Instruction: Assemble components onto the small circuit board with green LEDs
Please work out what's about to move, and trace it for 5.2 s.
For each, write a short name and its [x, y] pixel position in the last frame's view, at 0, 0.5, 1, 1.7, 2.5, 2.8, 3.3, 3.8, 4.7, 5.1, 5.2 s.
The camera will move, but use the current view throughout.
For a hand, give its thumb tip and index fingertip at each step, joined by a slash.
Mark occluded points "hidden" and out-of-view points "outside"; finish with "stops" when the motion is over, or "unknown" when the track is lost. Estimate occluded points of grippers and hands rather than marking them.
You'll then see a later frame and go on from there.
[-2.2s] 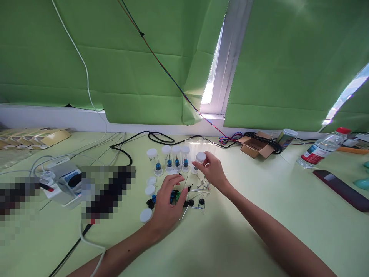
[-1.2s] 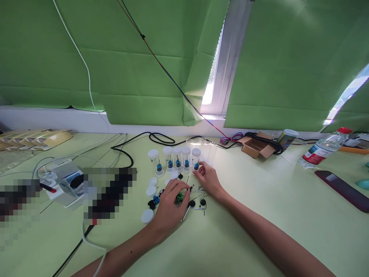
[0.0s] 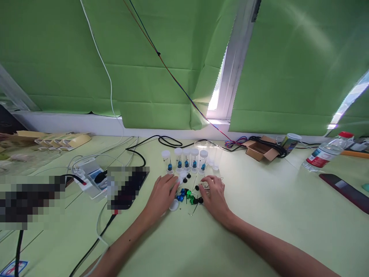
round white plastic lid: [174, 205] [185, 205] [196, 199] [193, 195] stops
green metal parts: [191, 197] [193, 197] [201, 193] [199, 191] [199, 191] [199, 191] [199, 187] [201, 190] stops
blue metal parts: [182, 195] [189, 194] [190, 190] [191, 184] stops
left hand: [178, 184]/[180, 180] [187, 187]/[191, 180] [196, 179]/[198, 180] [190, 176]/[193, 178] [191, 177]/[193, 179] [190, 178]/[193, 181] [192, 178]/[194, 181] [195, 182]/[197, 183] [198, 191]/[200, 194] [193, 185]/[199, 184] [192, 182]/[197, 182]
right hand: [202, 185]/[201, 182] [206, 184]/[203, 180] [207, 180]/[204, 180] [173, 260]/[166, 237] [183, 250]/[175, 217] [189, 229]/[183, 220] [197, 208]/[194, 209] [206, 180]/[204, 186] [204, 181]/[201, 182] [204, 181]/[200, 179] [205, 181]/[200, 179]

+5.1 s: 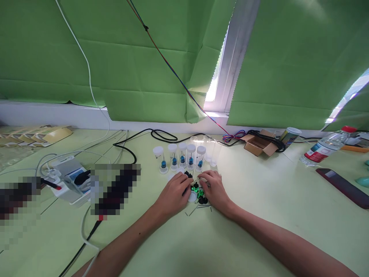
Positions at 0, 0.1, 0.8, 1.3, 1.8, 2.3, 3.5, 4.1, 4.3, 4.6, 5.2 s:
left hand: [189, 186]/[196, 184] [188, 183]/[194, 182] [187, 181]/[191, 179] [184, 179]/[189, 178] [185, 179]/[189, 178] [191, 186]/[193, 190] [181, 185]/[183, 186] [183, 184]/[186, 186] [183, 184]/[186, 187] [185, 182]/[188, 186] [188, 178]/[191, 180]
right hand: [202, 180]/[197, 178] [202, 180]/[197, 178] [201, 181]/[200, 184] [202, 181]/[200, 182] [202, 180]/[201, 184] [203, 175]/[203, 179] [208, 173]/[206, 175] stops

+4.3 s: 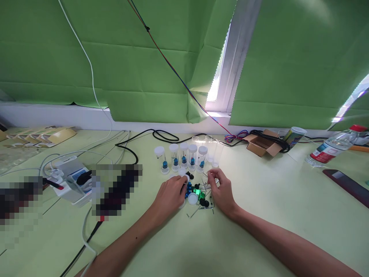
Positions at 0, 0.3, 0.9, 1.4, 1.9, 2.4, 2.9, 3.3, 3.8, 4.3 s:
thin metal pin: hidden hidden hidden [193, 187] [197, 187] [201, 192] stops
left hand: [185, 184]/[187, 187] [186, 183]/[190, 187] [190, 178]/[192, 181] [197, 187]/[196, 190] [200, 190]/[200, 190] [203, 193]/[205, 194] stops
right hand: [210, 174]/[208, 175] [210, 174]/[208, 176] [210, 174]/[208, 176] [209, 176]/[207, 177] [209, 182]/[207, 184] [208, 186]/[205, 188] stops

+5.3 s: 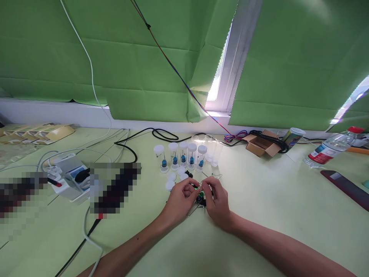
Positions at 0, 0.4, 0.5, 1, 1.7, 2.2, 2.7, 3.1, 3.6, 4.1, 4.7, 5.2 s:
small black round part: hidden hidden hidden [192, 189] [191, 187] [194, 184] [197, 181] [195, 181] [195, 180] [189, 176] stops
thin metal pin: [198, 188] [197, 187] [197, 187] [188, 181] [185, 179] [187, 179] [191, 181] [190, 178] [190, 174] [189, 170] stops
left hand: [203, 189]/[201, 189] [202, 188]/[200, 188] [201, 188]/[199, 187] [194, 180]/[192, 180] [192, 178]/[189, 178] [192, 178]/[191, 178] [195, 182]/[197, 180] [197, 184]/[199, 181] [195, 184]/[197, 181] [189, 177]/[188, 174] stops
right hand: [205, 185]/[203, 187] [205, 184]/[203, 186] [205, 184]/[203, 185] [203, 184]/[201, 182] [193, 192]/[191, 184] [196, 188]/[193, 182] [199, 185]/[197, 181] [201, 186]/[196, 182] [199, 186]/[198, 182] [203, 182]/[199, 181] stops

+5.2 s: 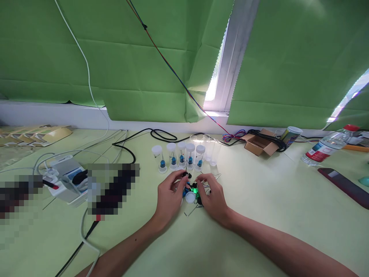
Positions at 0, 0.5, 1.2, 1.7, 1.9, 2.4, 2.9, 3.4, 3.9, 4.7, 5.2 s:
right hand: [200, 182]/[197, 182] [198, 196]/[190, 194] [195, 203]/[193, 203] [197, 201]/[192, 202] [196, 199]/[192, 203] [195, 198]/[193, 201] stops

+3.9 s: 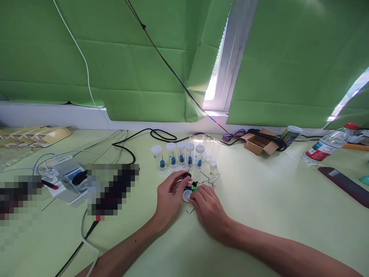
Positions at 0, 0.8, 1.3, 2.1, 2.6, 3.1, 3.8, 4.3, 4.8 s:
small black round part: [186, 175] [186, 174] [187, 175] [189, 178] [194, 181] stops
thin metal pin: [189, 169] [184, 167] [186, 168] [189, 171] [195, 172] [194, 172] [194, 173] [196, 174] [198, 174]
left hand: [188, 179]/[187, 174] [187, 178]/[188, 174] [189, 178]/[189, 175] [192, 180]/[193, 174] [194, 179]/[199, 179] [195, 180]/[198, 176] [198, 184]/[197, 180] stops
right hand: [193, 197]/[191, 204] [193, 197]/[191, 204] [193, 196]/[191, 203] [199, 184]/[197, 185] [203, 178]/[200, 182] [204, 180]/[202, 188] [203, 182]/[201, 191] stops

